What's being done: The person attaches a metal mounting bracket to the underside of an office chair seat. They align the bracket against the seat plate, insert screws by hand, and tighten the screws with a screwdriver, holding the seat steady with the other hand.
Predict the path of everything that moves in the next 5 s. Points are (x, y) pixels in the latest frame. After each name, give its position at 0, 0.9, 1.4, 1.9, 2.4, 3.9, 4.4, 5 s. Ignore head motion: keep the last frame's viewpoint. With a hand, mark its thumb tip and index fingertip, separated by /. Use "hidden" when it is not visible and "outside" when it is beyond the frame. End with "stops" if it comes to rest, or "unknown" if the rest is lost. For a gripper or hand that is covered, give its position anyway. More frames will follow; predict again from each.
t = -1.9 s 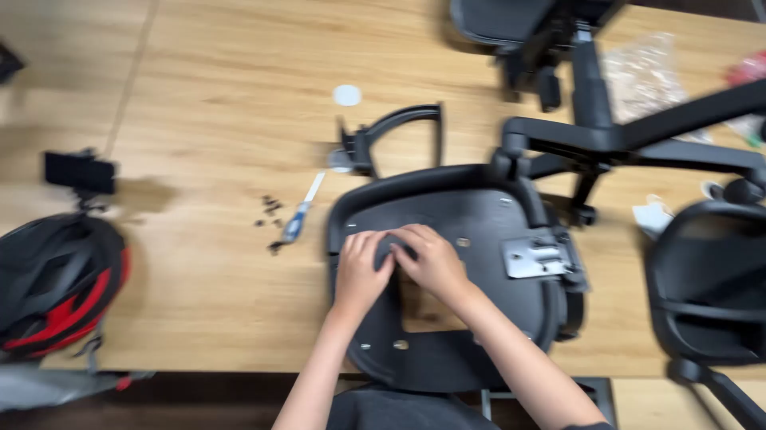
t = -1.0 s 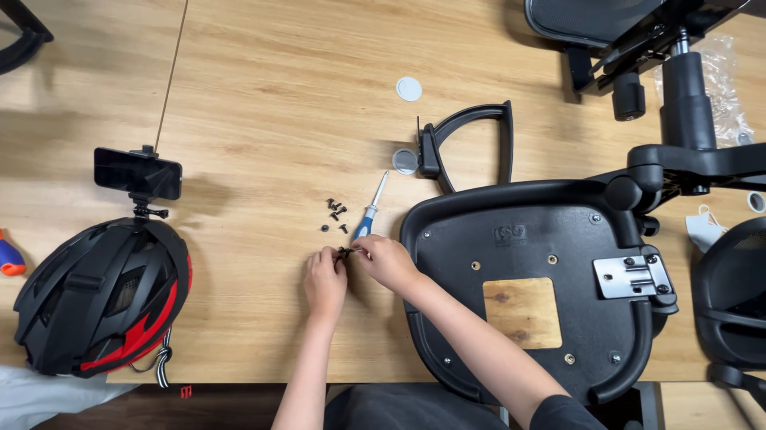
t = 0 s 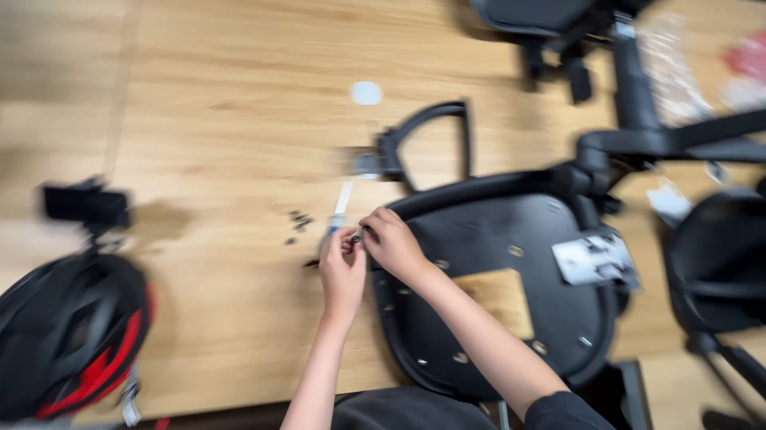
black armrest with metal mounting bracket: (608, 259) (641, 251) (635, 250) (624, 248) (625, 250) (614, 250) (615, 249) (601, 249)
black office chair seat: (493, 287) (493, 287) (493, 287) (493, 287) (493, 287) (493, 268) stops
small black screw: (354, 240) (554, 256) (553, 255) (548, 256) (550, 257) (560, 256) stops
small black screw: (363, 231) (626, 261) (604, 261) (593, 263) stops
left hand: (359, 242)/(353, 231) (555, 261)/(553, 249) (558, 261)/(554, 250) (550, 264)/(547, 252) (555, 268)/(548, 248) (565, 280)/(556, 246) (561, 278)/(554, 248) (562, 259)/(557, 252)
right hand: (367, 234)/(363, 224) (620, 269)/(619, 256) (606, 265)/(602, 253) (596, 274)/(591, 264) (596, 271)/(594, 263) (592, 261)/(570, 243) stops

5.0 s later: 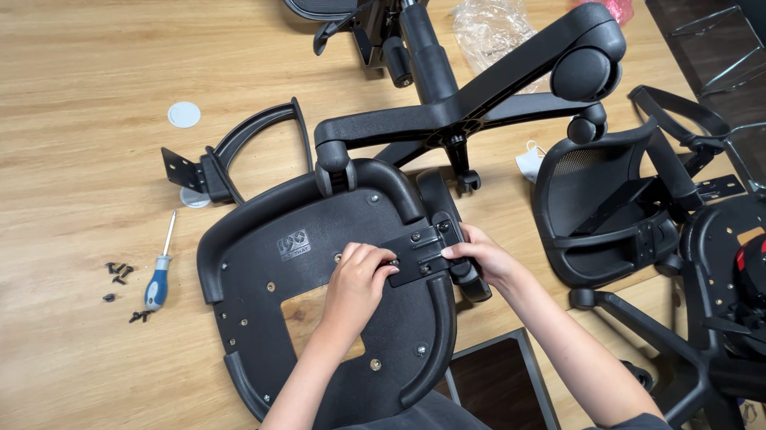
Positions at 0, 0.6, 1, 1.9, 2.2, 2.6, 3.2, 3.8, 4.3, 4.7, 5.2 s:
left hand: (394, 267)/(390, 260) (399, 264)/(402, 254) (405, 259)/(407, 244) (398, 266)/(410, 249) (400, 267)/(395, 260) (400, 269)/(398, 261) (399, 267)/(394, 260) (425, 274)/(428, 262) (428, 277)/(435, 266) (429, 272)/(438, 261) (433, 271)/(425, 263)

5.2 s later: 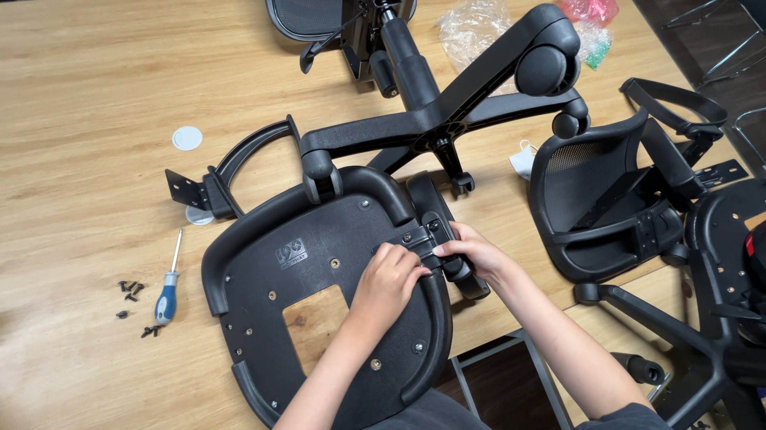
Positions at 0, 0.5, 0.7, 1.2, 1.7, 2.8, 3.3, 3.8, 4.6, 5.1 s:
left hand: (425, 273)/(417, 265) (408, 279)/(425, 268) (423, 273)/(418, 258) (412, 273)/(423, 263) (416, 267)/(421, 258) (420, 272)/(418, 261) (405, 269)/(420, 266) (411, 271)/(419, 266) (349, 276)/(349, 263) (339, 293)/(338, 280)

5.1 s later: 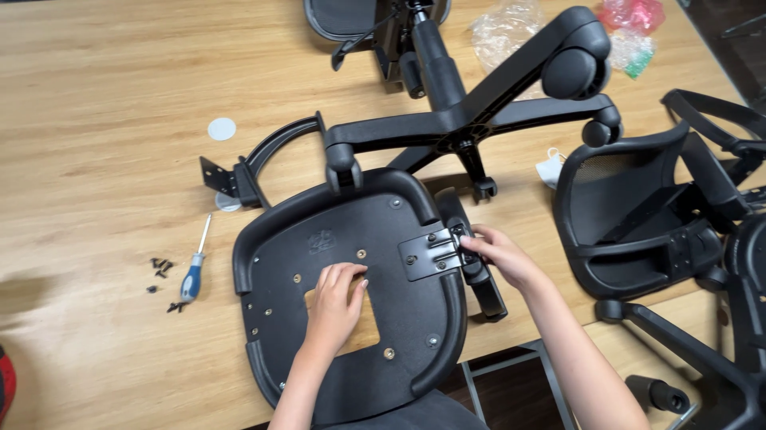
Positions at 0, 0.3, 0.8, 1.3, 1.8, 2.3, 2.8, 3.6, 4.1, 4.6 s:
blue and gray screwdriver: (196, 263) (196, 263) (196, 263) (196, 263) (202, 273) (214, 237) (455, 253) (411, 247) (376, 250) (374, 254)
left hand: (364, 283)/(363, 271) (339, 301)/(337, 287) (217, 307)/(213, 299) (212, 289)/(209, 280) (213, 284)/(197, 282) (231, 245)/(240, 248) (375, 288)/(376, 288) (411, 275)/(401, 250) (392, 256)/(385, 246) (394, 257)/(388, 247)
right hand: (463, 240)/(460, 232) (466, 227)/(482, 212) (269, 262)/(282, 255) (261, 222)/(273, 204) (219, 234)/(226, 226) (212, 264)/(227, 241) (452, 266)/(460, 243) (394, 265)/(407, 237) (456, 237)/(450, 240) (461, 246)/(437, 238)

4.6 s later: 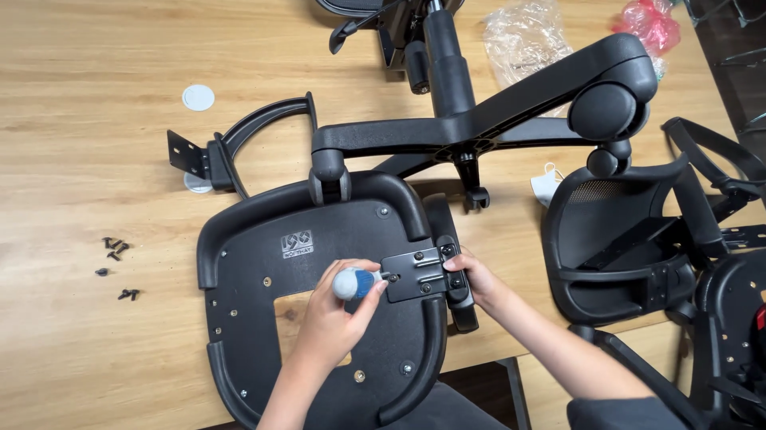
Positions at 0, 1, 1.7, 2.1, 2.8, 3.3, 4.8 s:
blue and gray screwdriver: (360, 282) (365, 303) (396, 273) (409, 278) (411, 264) (423, 277) hidden
left hand: (381, 285)/(376, 273) (388, 309)/(385, 293) (418, 284)/(414, 268) (440, 291)/(432, 275) (433, 272)/(401, 250) (440, 299)/(425, 249) (449, 266)/(439, 242)

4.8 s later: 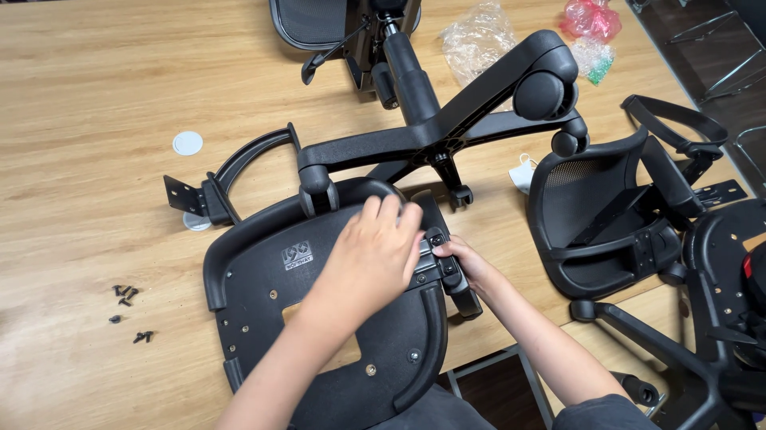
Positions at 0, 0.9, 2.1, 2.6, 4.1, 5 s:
left hand: (422, 239)/(410, 219) (423, 239)/(409, 220) (412, 256)/(429, 243) (416, 231)/(397, 227) (422, 232)/(410, 236) (425, 242)/(418, 235)

